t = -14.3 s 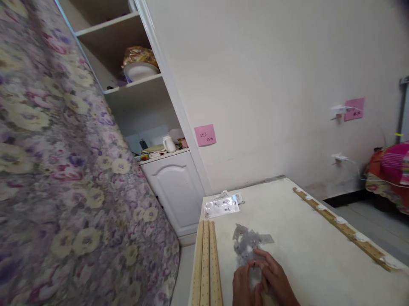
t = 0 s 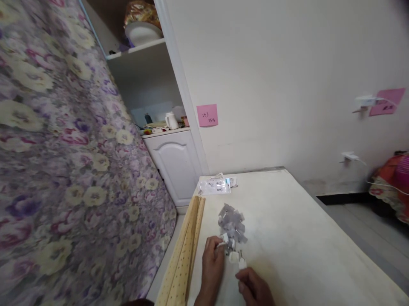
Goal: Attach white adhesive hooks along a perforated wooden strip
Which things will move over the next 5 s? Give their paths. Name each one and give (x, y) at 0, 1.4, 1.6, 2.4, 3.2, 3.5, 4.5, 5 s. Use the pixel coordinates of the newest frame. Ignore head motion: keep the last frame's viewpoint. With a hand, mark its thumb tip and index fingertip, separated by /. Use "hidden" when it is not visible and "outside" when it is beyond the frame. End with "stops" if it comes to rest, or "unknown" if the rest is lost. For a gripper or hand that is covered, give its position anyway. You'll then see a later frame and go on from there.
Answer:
left hand: (222, 246)/(224, 248) (230, 244)/(230, 242) (229, 246)/(232, 248) (226, 256)/(230, 247) (227, 258)/(234, 256) (234, 259)/(237, 261) (220, 248)/(221, 244) (219, 239)/(221, 239)

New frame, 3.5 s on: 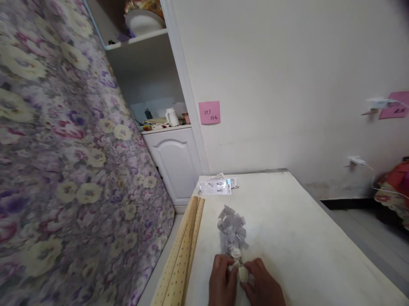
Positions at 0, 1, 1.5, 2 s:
white adhesive hook with cream backing: (243, 274) (246, 263) stops
left hand: (234, 266)/(237, 268) (219, 254)/(219, 248) (218, 244)/(220, 244) (215, 244)/(218, 240)
right hand: (249, 282)/(243, 270) (256, 261)/(252, 253) (253, 257)/(249, 254) (251, 256)/(250, 257)

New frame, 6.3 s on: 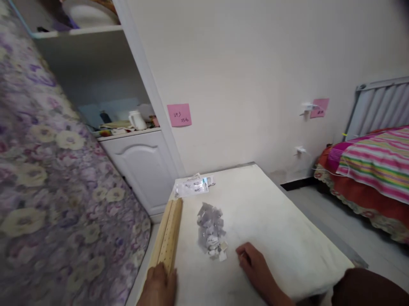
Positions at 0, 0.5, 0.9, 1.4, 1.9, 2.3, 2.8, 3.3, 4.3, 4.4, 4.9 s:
perforated wooden strip: (169, 245) (195, 240) (244, 266) (246, 268) (246, 265) (247, 266) (247, 267) (245, 267) (247, 268) stops
left hand: (172, 267)/(168, 268) (190, 276)/(185, 263) (215, 296)/(219, 276) (203, 290)/(203, 270) (197, 284)/(198, 266) (196, 284)/(198, 268) (195, 286)/(197, 269) (192, 299)/(192, 275) (192, 303)/(192, 279) (193, 299)/(192, 275) (192, 294)/(193, 274)
right hand: (243, 257)/(239, 256) (249, 255)/(246, 249) (251, 273)/(245, 253) (253, 272)/(247, 258) (255, 271)/(249, 258) (255, 272)/(250, 259) (255, 272)/(249, 260) (255, 275)/(249, 259) stops

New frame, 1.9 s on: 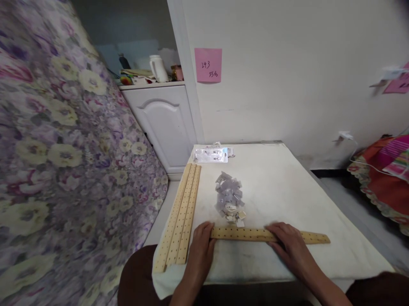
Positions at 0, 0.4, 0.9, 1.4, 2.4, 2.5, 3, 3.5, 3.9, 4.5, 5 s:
left hand: (212, 238)/(214, 224) (211, 237)/(214, 225) (210, 239)/(213, 226) (207, 248)/(208, 230) (206, 251)/(208, 233) (207, 248)/(208, 230) (207, 244)/(208, 229) (204, 244)/(208, 228) (205, 249)/(206, 233) (206, 244)/(204, 229) (206, 245)/(205, 231)
right hand: (271, 241)/(266, 229) (271, 242)/(266, 230) (271, 242)/(266, 231) (272, 245)/(268, 231) (270, 244)/(266, 231) (270, 244)/(266, 232) (269, 245)/(266, 232) (267, 245)/(266, 232) (266, 245)/(266, 231) (251, 234)/(248, 227) (234, 226)/(231, 226)

